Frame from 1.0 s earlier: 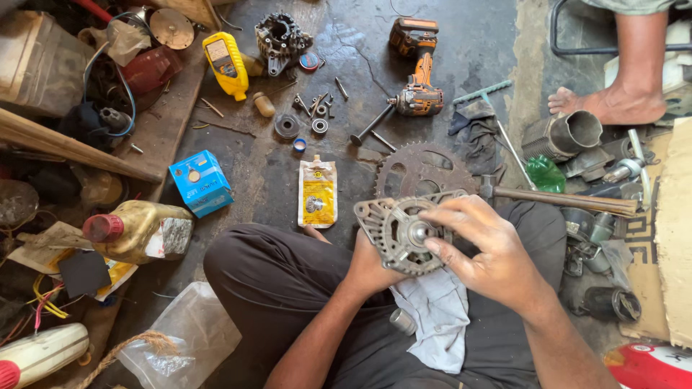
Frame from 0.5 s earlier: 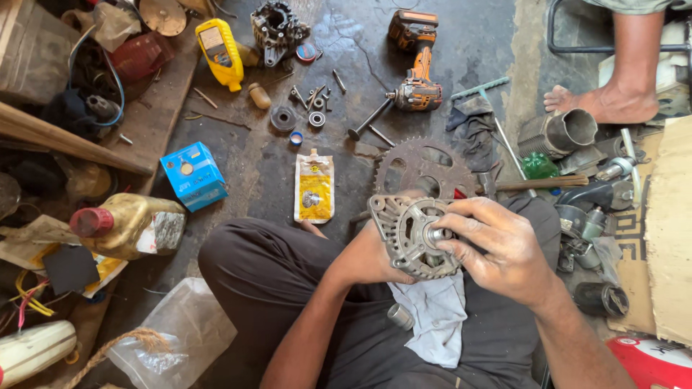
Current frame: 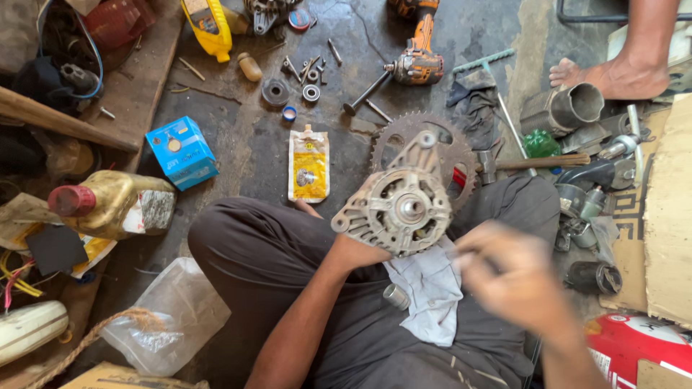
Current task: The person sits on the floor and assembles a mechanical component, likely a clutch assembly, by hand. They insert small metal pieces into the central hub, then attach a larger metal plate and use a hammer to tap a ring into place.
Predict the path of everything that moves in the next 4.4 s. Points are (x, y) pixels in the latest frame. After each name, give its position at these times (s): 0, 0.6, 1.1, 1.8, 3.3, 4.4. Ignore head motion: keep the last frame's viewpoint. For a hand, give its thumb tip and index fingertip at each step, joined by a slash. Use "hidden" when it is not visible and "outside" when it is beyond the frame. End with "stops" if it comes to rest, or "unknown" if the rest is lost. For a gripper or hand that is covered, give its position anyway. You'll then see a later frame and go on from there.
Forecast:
steel socket: (397, 296) (480, 262) (413, 226) (413, 220) (415, 230) (422, 234)
wooden-handled hammer: (530, 163) (530, 163) (530, 163) (535, 170) (614, 196) (618, 219)
left hand: (410, 240)/(404, 199) (416, 240)/(397, 186) (420, 239)/(404, 188) (410, 243)/(392, 190) (418, 245)/(394, 187) (419, 245)/(401, 194)
right hand: (460, 261)/(459, 250) (479, 282)/(486, 240) (420, 240)/(409, 197) (519, 179)/(527, 160) (619, 220)/(604, 219) (539, 161)/(552, 150)

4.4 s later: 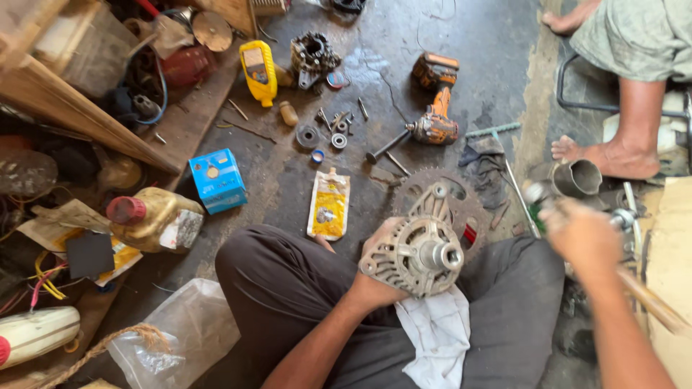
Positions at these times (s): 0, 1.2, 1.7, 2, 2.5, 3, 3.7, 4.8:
silver alternator housing with shaft: (419, 252) (410, 251) (412, 255) (472, 312) (434, 255) (425, 257) (412, 232) (411, 230)
steel socket: (443, 256) (499, 215) stops
wooden-handled hammer: (619, 276) (564, 227) stops
left hand: (430, 278)/(416, 228) (419, 279)/(404, 230) (419, 311)/(418, 255) (448, 337)/(464, 272) (447, 279)/(431, 232) (433, 276)/(426, 235) (427, 272)/(420, 232) (420, 272)/(421, 237)
right hand: (543, 214)/(556, 206) (482, 225)/(490, 209) (497, 239)/(501, 232) (496, 261)/(495, 251) (443, 296)/(476, 240) (425, 301)/(458, 245) (451, 254)/(447, 214) (435, 272)/(454, 219)

